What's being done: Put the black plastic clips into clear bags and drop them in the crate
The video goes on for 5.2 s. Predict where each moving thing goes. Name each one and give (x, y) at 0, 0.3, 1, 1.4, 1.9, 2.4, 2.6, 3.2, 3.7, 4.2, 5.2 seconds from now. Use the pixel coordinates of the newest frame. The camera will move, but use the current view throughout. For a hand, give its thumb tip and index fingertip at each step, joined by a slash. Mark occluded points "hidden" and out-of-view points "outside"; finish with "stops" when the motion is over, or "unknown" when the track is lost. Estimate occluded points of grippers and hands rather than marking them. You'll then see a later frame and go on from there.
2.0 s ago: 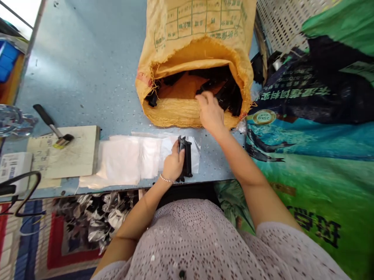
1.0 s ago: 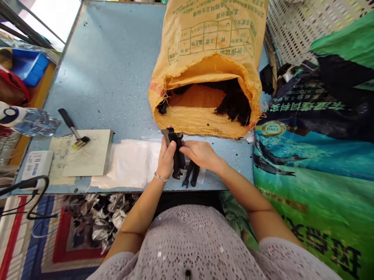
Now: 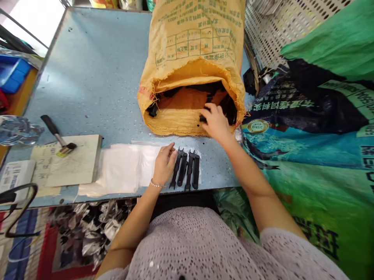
black plastic clip pair: (193, 171) (193, 171) (193, 171) (193, 171) (193, 171) (193, 171) (193, 171) (193, 171) (193, 171) (195, 169) (174, 177)
black plastic clip pair: (205, 117) (168, 153) (168, 164) (173, 163) stops
black plastic clip pair: hidden hidden hidden (196, 121) (169, 151) (164, 162) (162, 165) hidden hidden (164, 160) (164, 160)
black plastic clip pair: hidden hidden hidden (230, 111) (230, 111) (234, 106) (233, 108) (170, 158) (156, 164) (153, 168) (115, 161)
left hand: (179, 149)/(176, 141) (173, 141)/(174, 142) (169, 155)/(164, 151) (172, 148)/(171, 140) (173, 150)/(170, 142) unknown
right hand: (202, 121)/(197, 112) (180, 159)/(173, 147) (196, 126)/(197, 127) (203, 134)/(195, 129) (175, 136)/(177, 151) (213, 121)/(212, 117) (230, 114)/(230, 106) (182, 154)/(185, 157) (168, 180)/(175, 182) (198, 163)/(194, 154) (141, 164)/(142, 162)

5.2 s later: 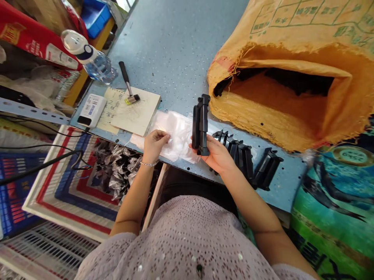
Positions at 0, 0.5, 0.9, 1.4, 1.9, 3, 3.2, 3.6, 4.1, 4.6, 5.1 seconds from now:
black plastic clip pair: (234, 152) (234, 152) (234, 152) (234, 152) (234, 152) (234, 152) (234, 152) (234, 152) (234, 152) (234, 152) (226, 154)
black plastic clip pair: (221, 141) (221, 141) (221, 141) (221, 141) (221, 141) (213, 151) (214, 152) (178, 133) (169, 157) (146, 154) hidden
black plastic clip pair: (200, 125) (173, 135) (181, 136) (175, 129) (166, 141) hidden hidden hidden hidden hidden hidden
clear plastic bag: (175, 134) (161, 132) (165, 135) (163, 135) (166, 137) hidden hidden hidden hidden hidden hidden
clear plastic bag: hidden hidden hidden hidden hidden (163, 136) (163, 136) (162, 135) (164, 135) (146, 149) hidden
left hand: (170, 135)/(164, 136) (162, 134)/(157, 132) (169, 139)/(163, 131) (152, 140)/(158, 132) (169, 161)/(181, 147) (121, 165)/(119, 164) (117, 155)/(120, 155) (163, 145)/(159, 148) (147, 143)/(151, 132) (156, 186)/(164, 176) (122, 160)/(119, 163)
right hand: (199, 139)/(197, 138) (178, 145)/(176, 145) (185, 145)/(182, 144) (185, 141)/(182, 138) (176, 151)/(175, 151) (220, 141)/(211, 136) (222, 138)/(213, 135) (183, 142)/(178, 145) (179, 157)/(177, 158) (168, 176)/(161, 172) (226, 161)/(233, 151)

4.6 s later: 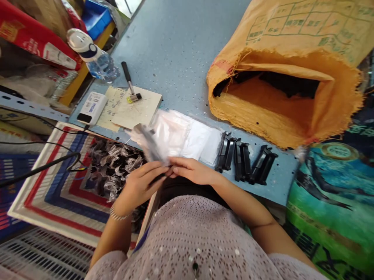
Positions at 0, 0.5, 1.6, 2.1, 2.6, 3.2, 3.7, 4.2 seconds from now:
black plastic clip pair: (226, 152) (226, 151) (173, 144) (174, 142) (181, 157) (175, 143) (117, 183) hidden
clear plastic bag: hidden (166, 132) (169, 131) (166, 130) (164, 130) (167, 133) (119, 183) hidden
left hand: (160, 180)/(168, 169) (122, 158)/(118, 161) (156, 133)/(161, 119) (161, 143)/(163, 124) (155, 142)/(150, 122) (163, 154)/(167, 142) (123, 184)/(126, 177) (103, 144)/(104, 142)
right hand: (172, 170)/(164, 167) (226, 157)/(232, 149) (182, 146)/(177, 138) (177, 143)/(181, 128) (187, 158)/(180, 141) (178, 140)/(178, 132) (209, 157)/(204, 148) (246, 164)/(248, 159)

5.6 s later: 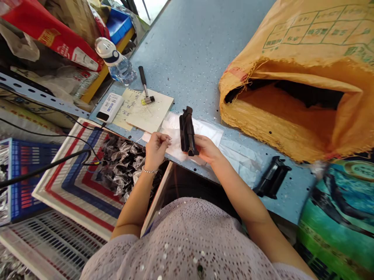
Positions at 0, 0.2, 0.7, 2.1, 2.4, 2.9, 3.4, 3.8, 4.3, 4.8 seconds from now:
black plastic clip pair: (273, 177) (273, 177) (273, 177) (273, 176) (284, 179) (291, 180) (280, 168) (279, 169) (261, 173) (267, 168)
black plastic clip pair: (188, 132) (187, 133) (186, 156) hidden hidden hidden hidden hidden hidden hidden
clear plastic bag: (241, 159) (241, 159) (241, 159) (241, 159) (241, 159) (250, 171) (248, 171) (249, 172) (254, 161) (261, 151)
left hand: (169, 140)/(165, 140) (163, 141)/(170, 136) (163, 143)/(170, 126) (134, 158)/(125, 161) (178, 171)/(176, 172) (246, 166)/(244, 168) (241, 164)/(241, 164) (239, 158)/(235, 155) (232, 151)/(247, 145) (234, 151)/(252, 138)
right hand: (187, 137)/(185, 139) (189, 139)/(187, 142) (192, 159)/(183, 148) (270, 183)/(280, 183) (280, 189)/(278, 184) (276, 186)/(269, 183) (266, 177)/(257, 174) (264, 179)/(254, 173) (255, 185)/(249, 176) (256, 174)/(258, 158)

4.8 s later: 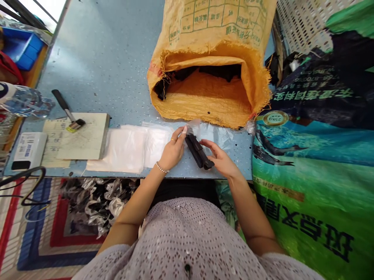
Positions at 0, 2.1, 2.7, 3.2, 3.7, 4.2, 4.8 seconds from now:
stack of clear plastic bags: (123, 149) (123, 149) (123, 149) (130, 147) (134, 150) (136, 151) (134, 155)
left hand: (181, 143)/(186, 127) (151, 192)/(150, 196) (249, 196)/(243, 197) (112, 150)/(116, 151) (101, 156)/(93, 140) (101, 157)/(90, 141) (93, 159)/(87, 143)
right hand: (202, 157)/(201, 141) (264, 106)/(244, 104) (314, 99)/(314, 100) (128, 153)/(114, 150) (113, 163)/(112, 151) (115, 151)/(111, 146) (105, 150)/(101, 137)

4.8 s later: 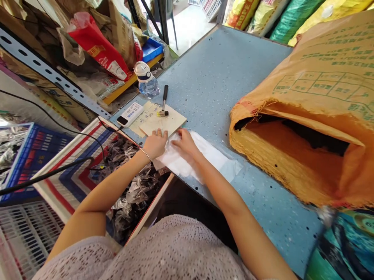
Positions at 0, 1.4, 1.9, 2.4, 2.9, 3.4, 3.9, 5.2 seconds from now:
stack of clear plastic bags: (183, 156) (202, 165) stops
yellow woven sack: (310, 117) hidden hidden (351, 99) (363, 134) stops
black plastic clip: hidden hidden hidden hidden (308, 202) (297, 193) (251, 189) (255, 203)
black plastic clip: hidden hidden hidden hidden (319, 209) (319, 209) (319, 209) (277, 202)

